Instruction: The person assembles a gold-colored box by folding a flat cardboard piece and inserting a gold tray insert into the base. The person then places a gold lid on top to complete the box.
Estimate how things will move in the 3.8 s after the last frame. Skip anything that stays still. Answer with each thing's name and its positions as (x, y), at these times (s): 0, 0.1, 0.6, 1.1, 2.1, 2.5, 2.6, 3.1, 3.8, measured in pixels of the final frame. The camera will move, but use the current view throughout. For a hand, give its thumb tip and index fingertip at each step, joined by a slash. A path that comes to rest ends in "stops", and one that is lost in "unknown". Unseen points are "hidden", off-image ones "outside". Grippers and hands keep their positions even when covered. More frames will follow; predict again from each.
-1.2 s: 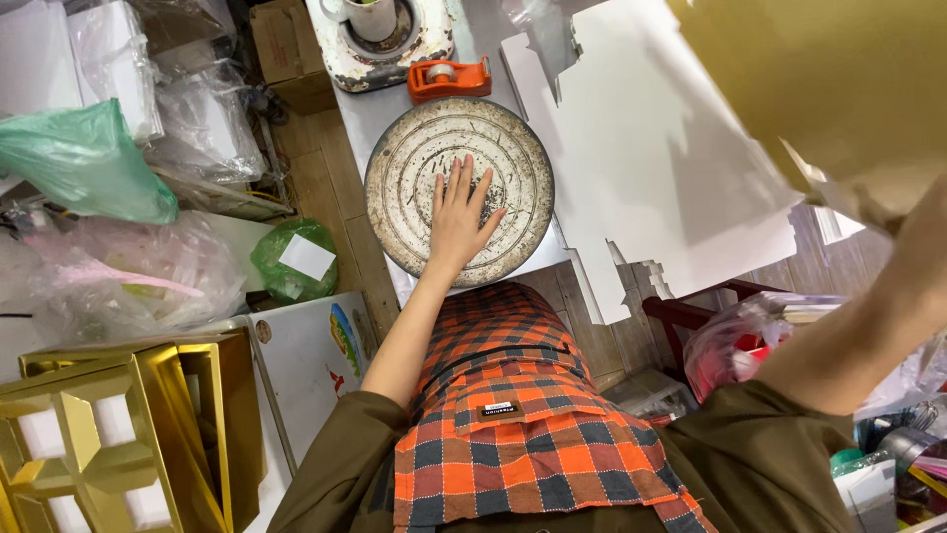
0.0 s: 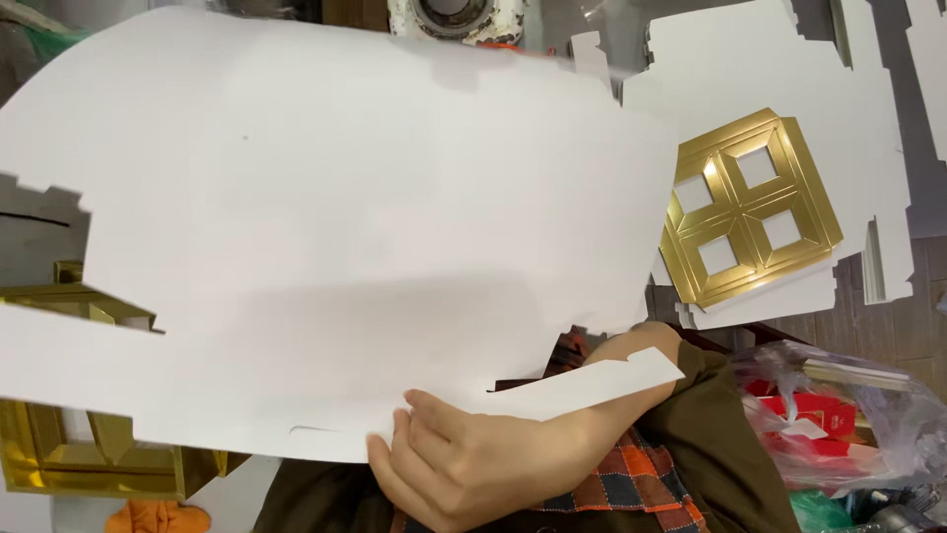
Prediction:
large gold and white cardboard box blank: (348, 230) (361, 201) (491, 141) (462, 149) (460, 137) (462, 141) (460, 144) (453, 149) (461, 151)
left hand: (443, 260)/(444, 240) (449, 263)/(447, 242) (448, 381)/(462, 320) (412, 293)/(421, 285) (476, 255)/(462, 183) (475, 266)/(469, 229) (469, 266)/(468, 243) (470, 259)/(454, 205) (470, 266)/(451, 255)
right hand: (420, 467)/(382, 436) (429, 447)/(395, 419) (527, 296)/(506, 289) (518, 254)/(517, 251) (480, 269)/(483, 184) (489, 266)/(487, 230) (498, 261)/(487, 242) (483, 264)/(474, 213) (488, 266)/(496, 241)

